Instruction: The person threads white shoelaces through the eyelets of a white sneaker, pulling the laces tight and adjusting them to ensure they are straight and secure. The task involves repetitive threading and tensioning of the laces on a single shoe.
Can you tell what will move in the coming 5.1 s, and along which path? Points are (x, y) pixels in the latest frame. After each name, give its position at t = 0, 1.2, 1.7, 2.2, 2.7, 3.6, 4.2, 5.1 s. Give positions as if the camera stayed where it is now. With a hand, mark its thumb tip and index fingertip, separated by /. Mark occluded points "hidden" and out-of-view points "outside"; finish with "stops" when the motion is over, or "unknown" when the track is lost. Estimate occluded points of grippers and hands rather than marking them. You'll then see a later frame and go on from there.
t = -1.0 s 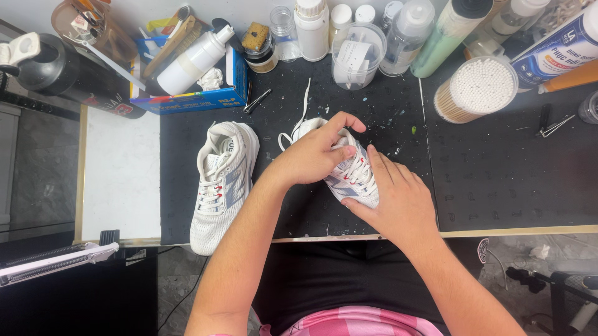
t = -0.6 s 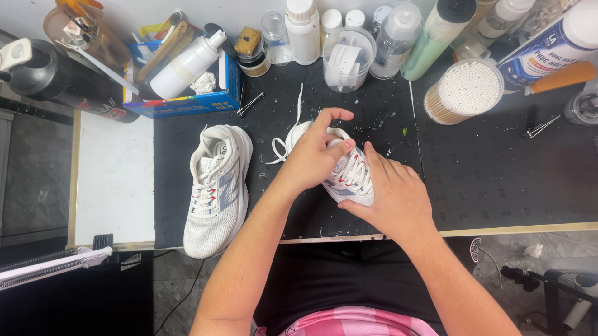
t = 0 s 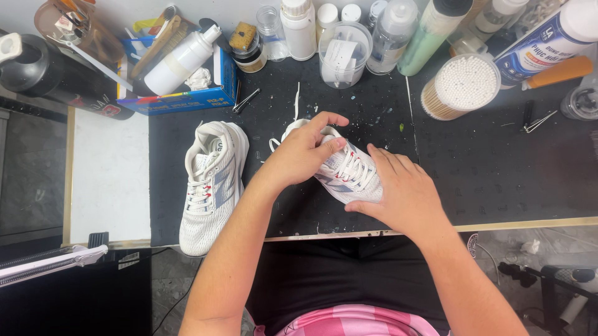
white sneaker: (344, 170) (345, 179) (354, 179) (348, 176) (346, 178) (354, 177) (355, 176) (361, 176)
white shoelace: (293, 119) (323, 140) (325, 179) (298, 170) (285, 194) (330, 181) (297, 113) (363, 182)
left hand: (344, 144)/(346, 124) (319, 133)/(318, 124) (330, 167)/(334, 159) (326, 181)/(304, 152) (255, 206)/(267, 194) (335, 183)/(327, 178) (270, 107)/(272, 98) (353, 140)/(358, 130)
right hand: (347, 212)/(372, 144) (341, 157)/(318, 152) (360, 166)/(350, 156) (347, 162)/(344, 152) (347, 161)/(346, 152) (352, 155)/(352, 146) (345, 162)/(349, 148) (356, 162)/(358, 137)

